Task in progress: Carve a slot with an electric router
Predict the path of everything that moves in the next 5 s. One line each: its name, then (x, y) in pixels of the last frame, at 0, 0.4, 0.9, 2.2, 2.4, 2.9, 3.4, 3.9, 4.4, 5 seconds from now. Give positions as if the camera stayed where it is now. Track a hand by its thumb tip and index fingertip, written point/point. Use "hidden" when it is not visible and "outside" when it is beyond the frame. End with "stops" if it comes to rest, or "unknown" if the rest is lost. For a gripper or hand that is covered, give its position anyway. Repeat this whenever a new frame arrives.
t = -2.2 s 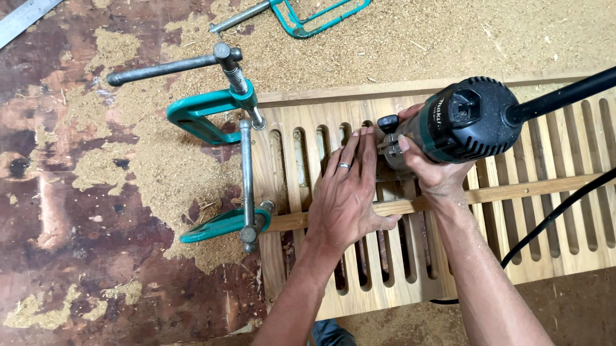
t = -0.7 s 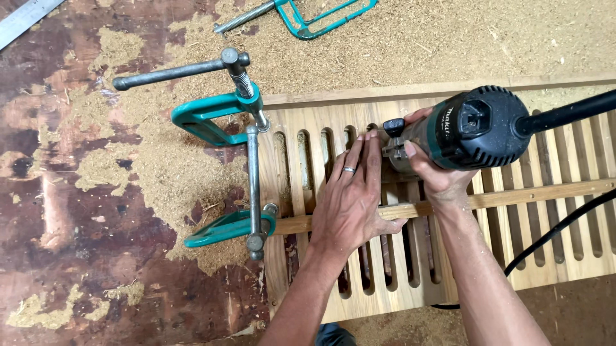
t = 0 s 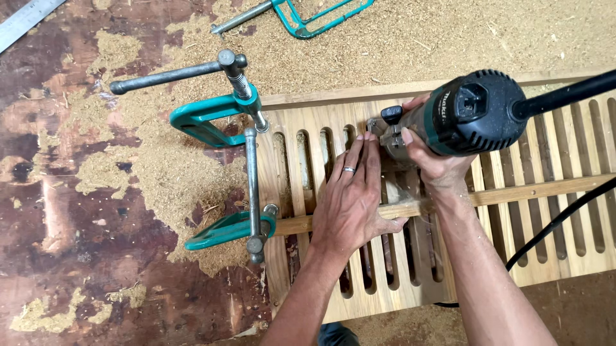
black and teal corded trim router: (456, 118) (452, 110) (456, 124) (449, 111) (458, 125) (452, 100) (452, 94) (458, 115) (453, 95) (457, 93)
right hand: (403, 132)/(428, 99) (395, 121)/(428, 90) (399, 131)/(432, 105) (397, 116)/(437, 90) (399, 127)/(438, 105) (397, 107)/(434, 88) (396, 101)/(436, 84) (398, 119)/(430, 99) (397, 100)/(429, 86) (400, 104)/(437, 79)

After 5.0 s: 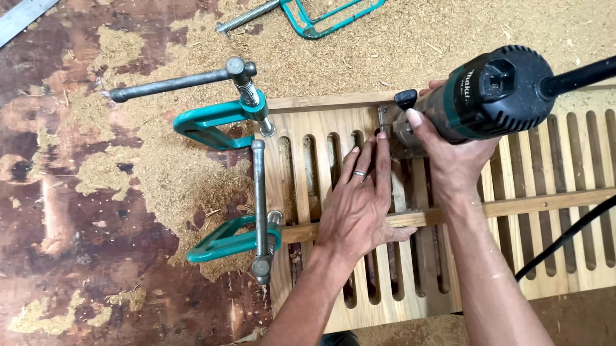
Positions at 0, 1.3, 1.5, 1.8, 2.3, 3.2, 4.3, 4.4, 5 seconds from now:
black and teal corded trim router: (475, 100) (477, 108) (477, 107) (478, 118) (473, 131) (475, 135) (475, 144) (475, 149) (482, 157)
left hand: (419, 237)/(383, 137) (416, 237)/(391, 134) (415, 234)/(392, 133) (421, 234)/(394, 131) (432, 232)/(394, 133) (420, 226)/(394, 132) (419, 224)/(398, 136) (421, 221)/(400, 138) (420, 226)/(403, 138)
right hand: (414, 109)/(455, 84) (420, 118)/(465, 80) (420, 116)/(452, 89) (420, 130)/(444, 105) (417, 145)/(444, 117) (416, 151)/(447, 121) (415, 161)/(446, 130) (415, 164)/(443, 134) (422, 174)/(461, 135)

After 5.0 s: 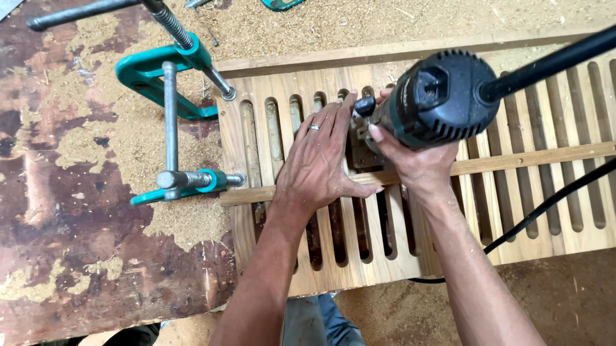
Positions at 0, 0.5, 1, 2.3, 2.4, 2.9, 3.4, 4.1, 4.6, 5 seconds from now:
black and teal corded trim router: (426, 106) (430, 113) (425, 116) (421, 76) (421, 66) (413, 41) (419, 36) (425, 83) (428, 115) (422, 108)
left hand: (382, 191)/(355, 98) (385, 196)/(356, 105) (381, 192)/(354, 110) (385, 196)/(344, 90) stops
right hand: (369, 129)/(404, 85) (371, 132)/(394, 101) (367, 134)/(388, 101) (362, 94)/(394, 59) (361, 86)/(391, 54) (358, 62)/(386, 32) (362, 59)/(399, 24) (367, 108)/(400, 67) (371, 129)/(396, 97) (365, 122)/(389, 91)

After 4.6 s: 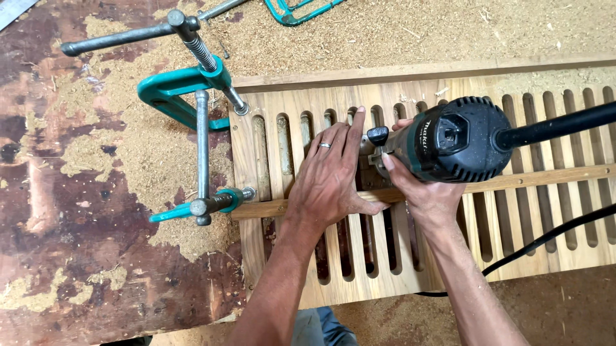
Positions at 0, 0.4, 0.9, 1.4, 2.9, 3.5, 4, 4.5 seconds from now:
black and teal corded trim router: (441, 143) (435, 137) (421, 73) (424, 77) (409, 56) (435, 55) (433, 61) (439, 66)
left hand: (392, 205)/(361, 112) (393, 222)/(359, 112) (386, 219)/(351, 112) (391, 216)/(351, 113) (389, 212)/(360, 114) (414, 211)/(392, 123) (414, 208)/(385, 120) (404, 207)/(384, 122)
right hand: (385, 154)/(409, 124) (379, 147)/(402, 118) (368, 90)/(402, 66) (376, 96)/(401, 61) (381, 59)/(396, 56) (408, 55)/(420, 53) (403, 57)/(416, 51) (413, 64)/(422, 63)

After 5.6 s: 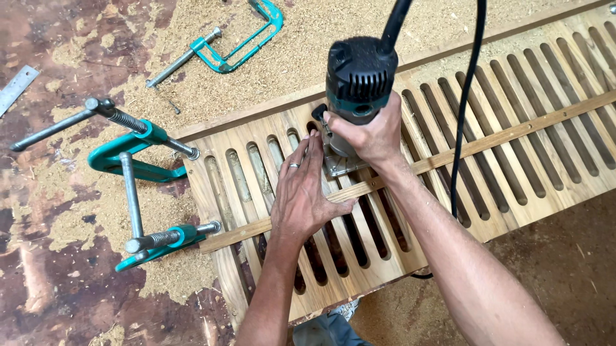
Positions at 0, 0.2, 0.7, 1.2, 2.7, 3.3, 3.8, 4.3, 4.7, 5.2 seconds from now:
black and teal corded trim router: (356, 98) (360, 104) (365, 111) (366, 111) (362, 111) (360, 109) (358, 103) (353, 90) (352, 82) (349, 77)
right hand: (326, 116)/(344, 101) (325, 125)/(347, 110) (314, 128)/(338, 117) (319, 133)/(333, 120) (318, 135)/(334, 107) (320, 132)/(334, 105) (318, 126)/(333, 98) (314, 114)/(330, 87) (311, 106)/(331, 76) (310, 101)/(324, 76)

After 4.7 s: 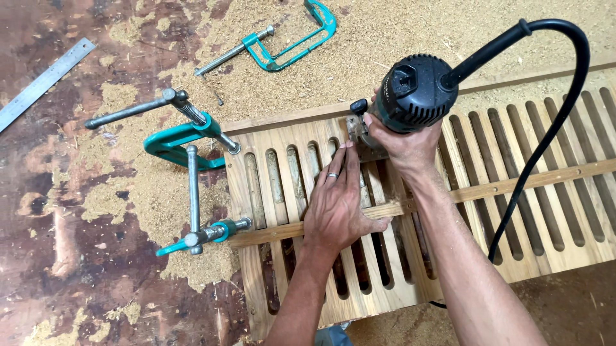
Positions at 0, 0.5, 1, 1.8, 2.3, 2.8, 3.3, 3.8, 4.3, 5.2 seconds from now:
black and teal corded trim router: (405, 102) (403, 97) (407, 99) (411, 126) (420, 143) (420, 141) (425, 156) (420, 142) (425, 159) (417, 140)
left hand: (393, 225)/(353, 145) (394, 225)/(352, 144) (393, 229)/(361, 136) (395, 226)/(354, 133) (392, 228)/(359, 137) (391, 227)/(359, 139) (391, 226)/(362, 139) (392, 227)/(359, 138) (390, 226)/(365, 142) (402, 229)/(361, 136)
right hand: (358, 119)/(385, 94) (358, 115)/(378, 93) (363, 120)/(391, 94) (373, 140)/(407, 118) (369, 155)/(389, 139) (372, 154)/(389, 138) (375, 164)/(390, 149) (370, 156)/(387, 139) (375, 169)/(390, 152) (365, 151)/(390, 131)

